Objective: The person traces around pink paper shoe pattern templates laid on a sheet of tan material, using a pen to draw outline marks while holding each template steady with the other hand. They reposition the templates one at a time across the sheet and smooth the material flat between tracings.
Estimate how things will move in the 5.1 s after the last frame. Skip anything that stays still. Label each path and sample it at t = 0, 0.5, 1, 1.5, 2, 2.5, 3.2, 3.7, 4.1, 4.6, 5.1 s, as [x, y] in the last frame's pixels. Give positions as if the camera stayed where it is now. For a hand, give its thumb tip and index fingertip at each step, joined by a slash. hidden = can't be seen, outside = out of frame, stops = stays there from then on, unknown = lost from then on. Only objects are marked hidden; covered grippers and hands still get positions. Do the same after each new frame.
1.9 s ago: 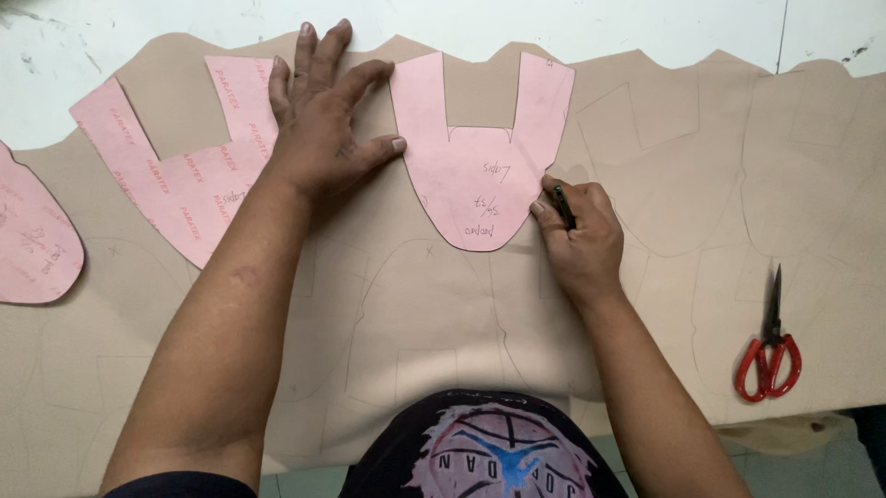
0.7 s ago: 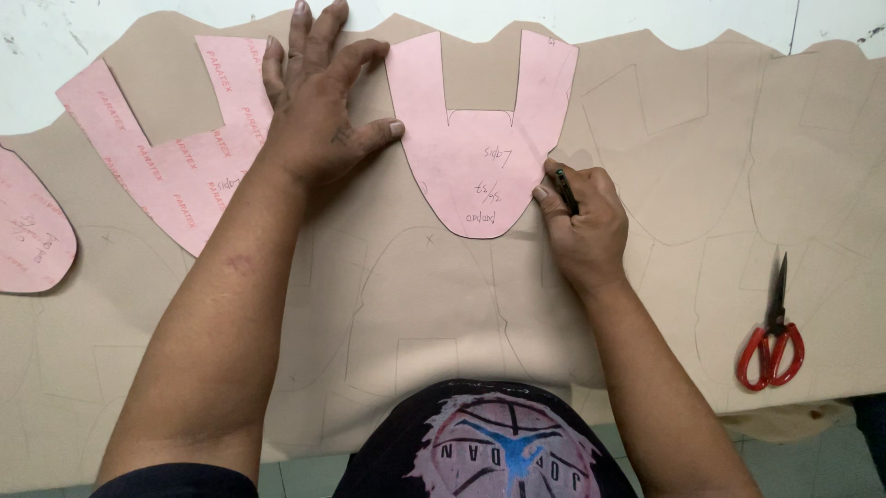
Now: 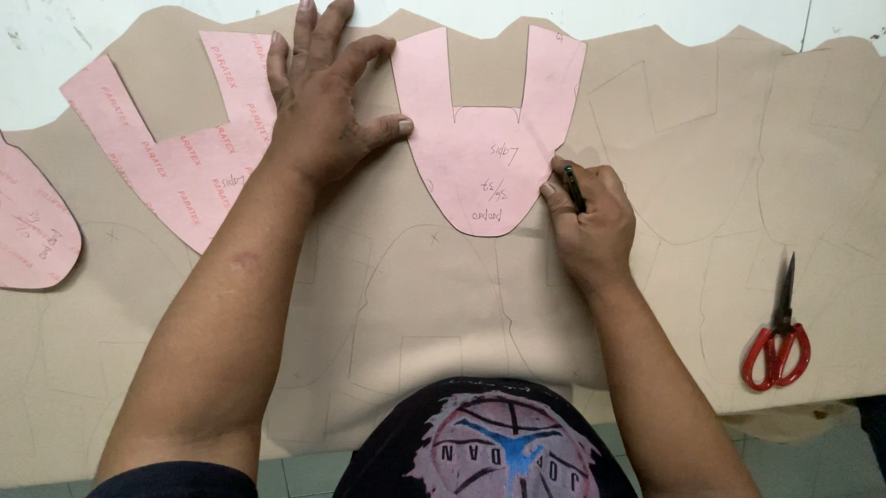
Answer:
dark green pen: [572, 188] [573, 187] [572, 190] [597, 144] [585, 138] [600, 120] [600, 123] [613, 90] [617, 77] [625, 73] [617, 97]
left hand: [411, 134]/[394, 56] [410, 129]/[391, 48] [409, 132]/[392, 53] [407, 150]/[387, 71] [404, 165]/[379, 91] [410, 164]/[384, 91] [410, 166]/[385, 91] [403, 148]/[405, 112] [442, 189]/[412, 83] [443, 188]/[415, 80] [439, 193]/[435, 117]
right hand: [546, 185]/[557, 161] [545, 183]/[558, 160] [546, 185]/[557, 164] [574, 148]/[587, 127] [557, 141]/[571, 97] [568, 146]/[588, 83] [571, 146]/[587, 86] [577, 122]/[597, 71] [573, 105]/[588, 55] [570, 117]/[586, 46] [574, 127]/[588, 81]

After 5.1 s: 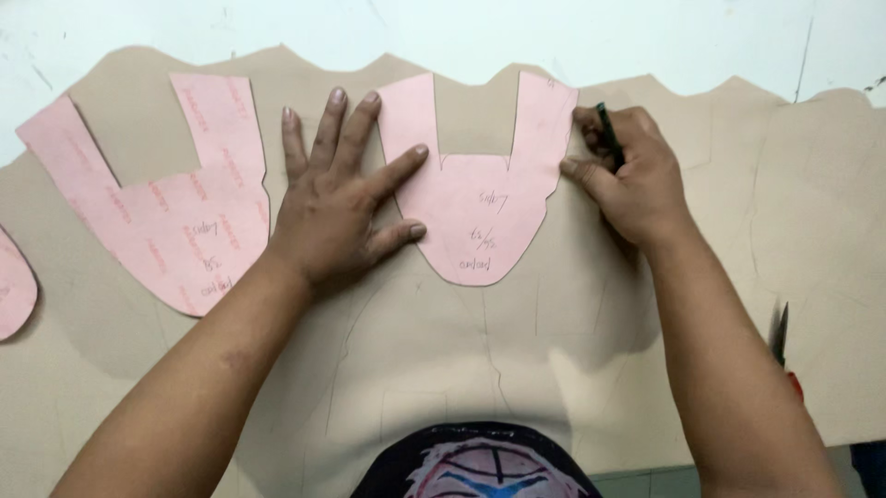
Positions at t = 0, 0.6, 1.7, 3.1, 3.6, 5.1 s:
dark green pen: [609, 136] [590, 170] [630, 167] [548, 282] [558, 404] [685, 358]
left hand: [426, 231]/[423, 153] [420, 249]/[415, 172] [420, 242]/[410, 167] [312, 412]/[289, 368] [299, 401]/[265, 361] [261, 363]/[233, 362]
right hand: [565, 164]/[580, 118] [557, 184]/[567, 135] [600, 184]/[602, 167] [543, 274]/[549, 257] [560, 401]/[564, 376] [693, 347]/[708, 339]

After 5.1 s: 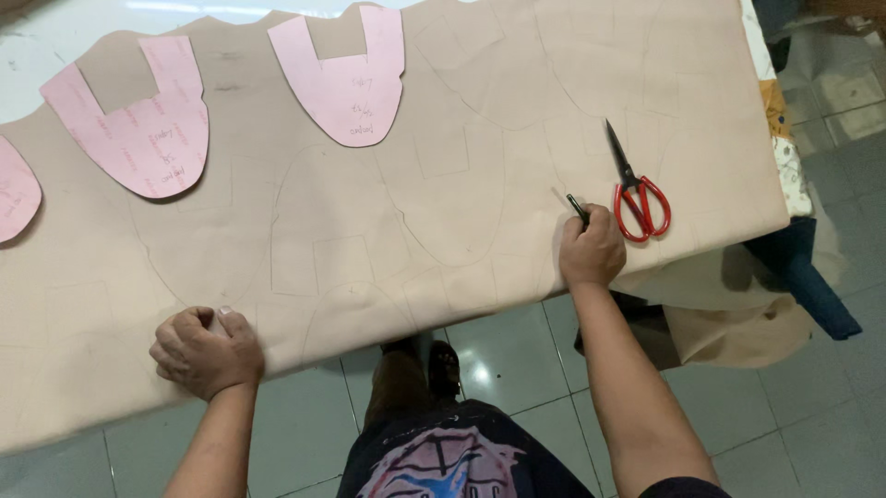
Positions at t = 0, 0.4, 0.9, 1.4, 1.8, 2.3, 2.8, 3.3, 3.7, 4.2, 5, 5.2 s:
small pink shoe template marked 36/37: [350, 90] [350, 90] [350, 90] [350, 90] [350, 90] [350, 90] [350, 90] [350, 90] [350, 90] [350, 90] [410, 97] [432, 101]
large pink shoe template: [14, 191] [14, 191] [14, 191] [14, 191] [14, 191] [14, 191] [14, 191] [14, 191] [14, 191] [17, 211] outside outside
dark green pen: [577, 209] [580, 210] [586, 209] [599, 206] [556, 223] [459, 260] [465, 261] [303, 297] [206, 274] [135, 187] [431, 103] [457, 105]
tan sheet with traced outlines: [353, 187] [353, 187] [353, 187] [353, 187] [353, 187] [353, 187] [344, 199] [307, 210] [307, 210] [307, 210] [266, 214] [310, 221]
left hand: [227, 305]/[202, 307] [229, 305]/[203, 308] [236, 298]/[213, 300] [257, 295]/[234, 295] [235, 306]/[229, 294] outside outside [20, 150]/outside outside outside outside outside
right hand: [576, 194]/[586, 187] [578, 195]/[588, 189] [581, 197]/[592, 190] [596, 197]/[604, 200] [544, 221]/[558, 220] [446, 253]/[458, 235] [454, 259]/[467, 249] [301, 294]/[301, 281] [196, 287]/[223, 232] [124, 231]/[159, 187] [392, 113]/[460, 103] [411, 121]/[481, 110]

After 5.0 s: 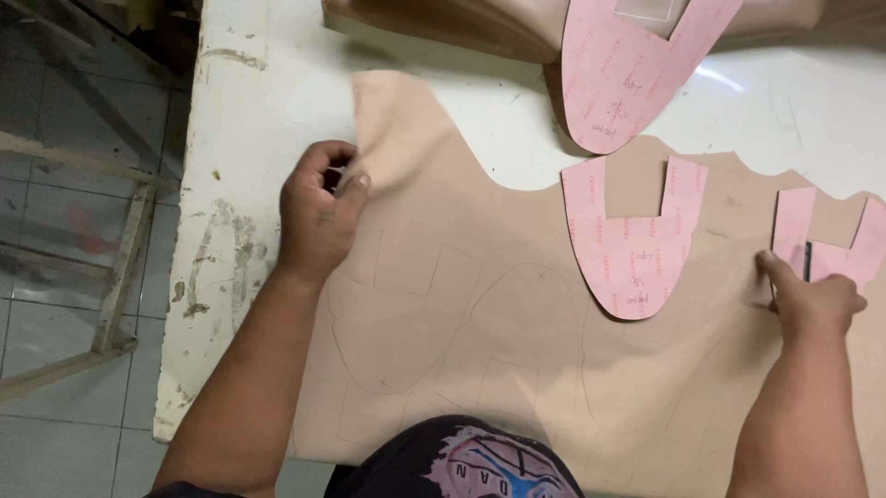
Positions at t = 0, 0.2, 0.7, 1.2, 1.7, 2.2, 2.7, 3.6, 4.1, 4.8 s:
small pink shoe template marked 36/37: [822, 271] [830, 277] [816, 269] [812, 269] [488, 194] [408, 163] [430, 175] [440, 190] [439, 172] [412, 279]
dark green pen: [807, 263] [829, 274] [811, 253] [715, 239] [596, 223] [502, 206] [526, 189] [553, 232] [577, 208] [528, 253]
left hand: [366, 177]/[363, 157] [437, 248]/[441, 252] [319, 156]/[307, 135] [340, 126]/[321, 95] [327, 164]/[386, 178] [364, 227]/[353, 205] [409, 282]/[387, 241] [404, 296]/[388, 249] [409, 285]/[390, 248] [329, 216]/[333, 192]
right hand: [755, 248]/[834, 276] [766, 262]/[840, 284] [754, 248]/[818, 251] [834, 257]/[836, 270] [571, 225]/[557, 207] [473, 218]/[494, 191] [510, 207]/[521, 186] [531, 252]/[545, 246] [540, 224]/[545, 213] [496, 276]/[522, 228]

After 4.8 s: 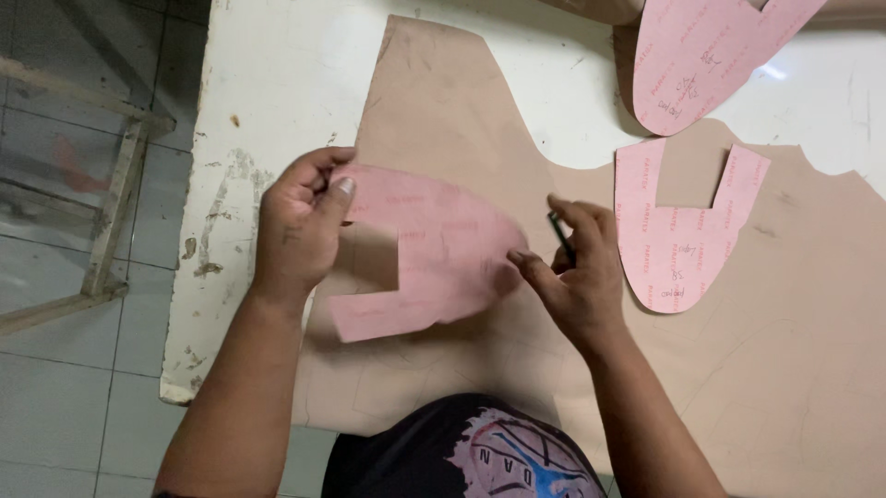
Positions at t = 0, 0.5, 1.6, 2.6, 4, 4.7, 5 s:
small pink shoe template marked 36/37: [443, 256] [448, 195] [465, 229] [463, 173] [793, 206] [756, 217] [751, 212]
medium pink shoe template marked 38: [678, 246] [678, 246] [682, 231] [647, 265] [558, 350] stops
dark green pen: [561, 235] [529, 207] [607, 247] [684, 239] [826, 268] [800, 265] [800, 259]
left hand: [353, 178]/[358, 151] [388, 207]/[371, 155] [381, 231]/[389, 221] [439, 259]/[434, 229] [532, 314]/[534, 305] [665, 279]/[684, 237] [647, 269]/[669, 237]
right hand: [525, 256]/[557, 208] [496, 218]/[510, 210] [588, 268]/[614, 237] [614, 261]/[694, 224] [803, 269]/[836, 240] [787, 280]/[792, 256] [786, 274]/[794, 251]

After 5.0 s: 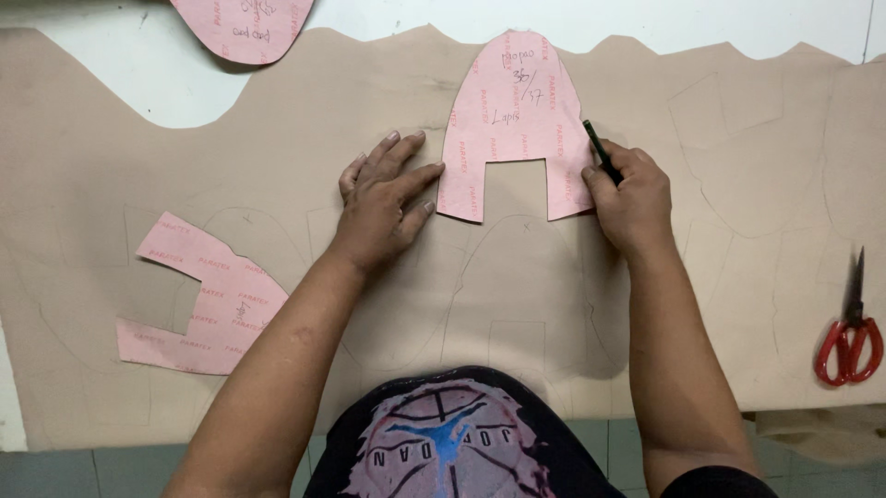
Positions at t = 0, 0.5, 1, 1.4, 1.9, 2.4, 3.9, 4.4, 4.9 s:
small pink shoe template marked 36/37: [516, 116] [515, 118] [518, 123] [524, 119] [534, 101] [369, 82] [371, 106] [374, 116] [375, 113]
dark green pen: [599, 149] [594, 155] [601, 155] [612, 147] [650, 119] [459, 166] [457, 179] [464, 172] [471, 171]
left hand: [431, 208]/[440, 169] [433, 215]/[439, 171] [438, 224]/[442, 182] [406, 194]/[418, 159] [254, 168]/[246, 126] [275, 177]/[293, 157] [293, 197]/[286, 171] [295, 204]/[290, 180] [288, 197]/[294, 174]
right hand: [588, 170]/[594, 142] [589, 171]/[593, 140] [593, 174]/[598, 149] [583, 175]/[601, 151] [612, 142]/[618, 130] [440, 198]/[461, 157] [450, 211]/[455, 160] [451, 198]/[457, 173] [460, 196]/[460, 171]

